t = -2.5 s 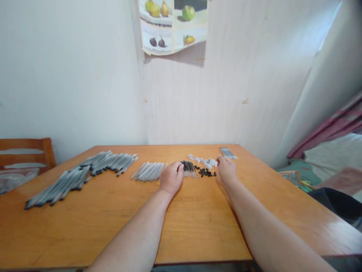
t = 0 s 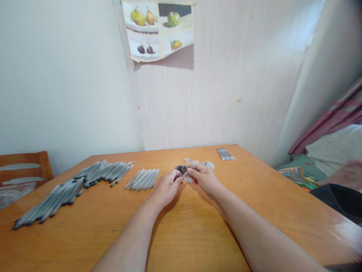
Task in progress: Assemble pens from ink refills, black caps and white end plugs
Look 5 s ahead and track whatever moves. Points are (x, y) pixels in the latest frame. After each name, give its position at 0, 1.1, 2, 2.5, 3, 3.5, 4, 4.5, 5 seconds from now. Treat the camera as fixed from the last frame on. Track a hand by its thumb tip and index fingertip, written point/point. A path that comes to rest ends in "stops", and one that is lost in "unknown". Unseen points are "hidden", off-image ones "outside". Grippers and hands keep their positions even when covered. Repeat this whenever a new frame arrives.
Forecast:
translucent grey pen barrel: (184, 175) (181, 172) (168, 181) (169, 182) (170, 182) (171, 182) stops
left hand: (183, 178)/(183, 181) (174, 168)/(174, 166) (169, 165)/(171, 170) (172, 166)/(173, 170) (173, 167)/(175, 172) (174, 168)/(175, 172) stops
right hand: (187, 170)/(190, 175) (187, 173)/(189, 179) (198, 182)/(198, 183) (197, 181)/(199, 182) (198, 182)/(200, 182) (201, 183)/(202, 182) stops

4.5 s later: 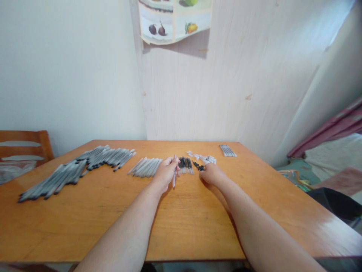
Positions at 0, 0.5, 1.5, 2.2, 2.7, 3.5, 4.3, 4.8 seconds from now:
translucent grey pen barrel: (174, 173) (175, 173) (175, 174) (176, 173) (177, 174) (179, 173) (177, 172) (182, 172)
thin black ink refill: hidden hidden hidden hidden hidden (186, 162) (201, 145) (204, 156)
left hand: (179, 159)/(180, 163) (180, 160)/(181, 164) (180, 159)/(181, 164) (180, 160)/(181, 164) (182, 160)/(183, 165) (181, 158)/(182, 161) (183, 160)/(185, 161) (188, 168)/(192, 169)
right hand: (203, 174)/(204, 174) (201, 175)/(203, 176) (203, 176)/(203, 173) (206, 179)/(205, 175) (205, 176)/(205, 175) (190, 175)/(190, 177) (215, 147)/(216, 149) (217, 147)/(219, 154)

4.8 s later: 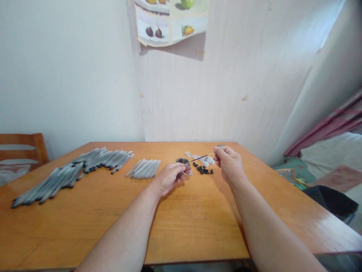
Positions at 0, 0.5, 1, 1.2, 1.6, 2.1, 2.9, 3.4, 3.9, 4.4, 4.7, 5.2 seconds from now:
translucent grey pen barrel: (181, 173) (181, 175) (182, 178) (182, 178) (180, 181) (179, 181) (180, 180) (179, 180) (180, 182) (182, 183) stops
thin black ink refill: (202, 157) (203, 159) (195, 165) (188, 172) (181, 179) (181, 179) hidden hidden hidden hidden hidden hidden
small black cap: hidden hidden hidden hidden hidden hidden (212, 172) (213, 174) (203, 171) (196, 170) stops
left hand: (186, 169)/(190, 170) (188, 171)/(191, 173) (190, 173)/(193, 176) (189, 172)/(193, 175) (189, 171)/(192, 174) (188, 171)/(192, 174) (187, 171)/(191, 173) (188, 171)/(191, 173) (189, 173)/(193, 176) (192, 176)/(195, 179) stops
right hand: (215, 147)/(217, 154) (211, 149)/(215, 157) (202, 154)/(201, 152) (196, 158)/(200, 159) (191, 164)/(192, 167) (193, 164)/(190, 169) (217, 171)/(215, 172) (217, 178)/(216, 178) (206, 172)/(206, 171) (199, 172)/(197, 170) stops

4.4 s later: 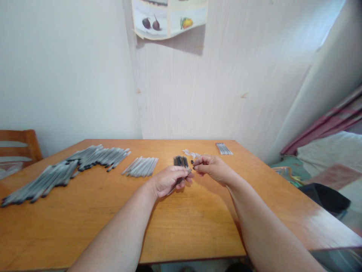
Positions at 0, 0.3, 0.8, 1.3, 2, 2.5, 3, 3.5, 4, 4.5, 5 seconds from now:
right hand: (196, 170)/(194, 168) (196, 170)/(194, 168) (196, 171)/(193, 170) (194, 172)/(192, 169) (192, 170)/(195, 174) (189, 166)/(195, 178) (192, 167)/(193, 171) (188, 166)/(195, 178) (192, 165)/(194, 170) (189, 165)/(197, 176) (191, 167)/(194, 173)

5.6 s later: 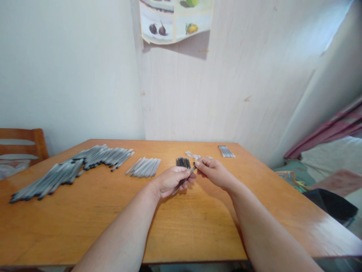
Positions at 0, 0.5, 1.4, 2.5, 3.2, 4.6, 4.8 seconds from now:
translucent grey pen barrel: (183, 181) (184, 182) (185, 177) (190, 173) (180, 158) stops
small black cap: (196, 167) (196, 170) (197, 168) (199, 165) (181, 142) (179, 146) (179, 145)
left hand: (193, 171)/(195, 177) (194, 174)/(195, 181) (192, 169)/(193, 176) (198, 176)/(192, 180) (184, 157)/(182, 158) stops
right hand: (196, 163)/(200, 172) (195, 164)/(202, 175) (197, 162)/(202, 171) (201, 159)/(205, 167) (221, 150)/(218, 156) (218, 165)/(216, 161) (220, 166)/(216, 164)

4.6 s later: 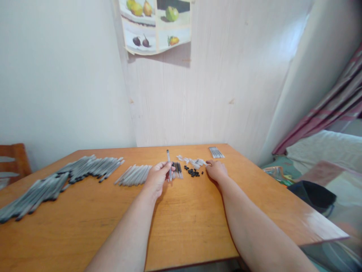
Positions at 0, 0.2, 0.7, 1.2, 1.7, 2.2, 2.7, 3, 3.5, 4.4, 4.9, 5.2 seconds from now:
translucent grey pen barrel: (169, 165) (169, 165) (169, 164) (166, 163) (160, 160) (161, 161) (164, 161) stops
small black cap: (168, 151) (168, 151) (168, 150) (162, 150) (151, 150) (151, 151) (155, 151) (155, 152) stops
translucent white end plug: hidden hidden hidden (202, 162) (178, 171) (174, 174) (174, 171) stops
left hand: (172, 163)/(172, 165) (172, 163)/(172, 165) (172, 163)/(172, 165) (170, 162)/(169, 164) (164, 159)/(161, 161) (165, 159)/(163, 161) (168, 161)/(167, 162) stops
right hand: (209, 167)/(207, 163) (211, 168)/(207, 166) (210, 168)/(212, 169) (204, 163)/(202, 165) (178, 173)/(180, 175) (175, 177)/(176, 179) (175, 176)/(176, 178) (176, 175)/(177, 177) stops

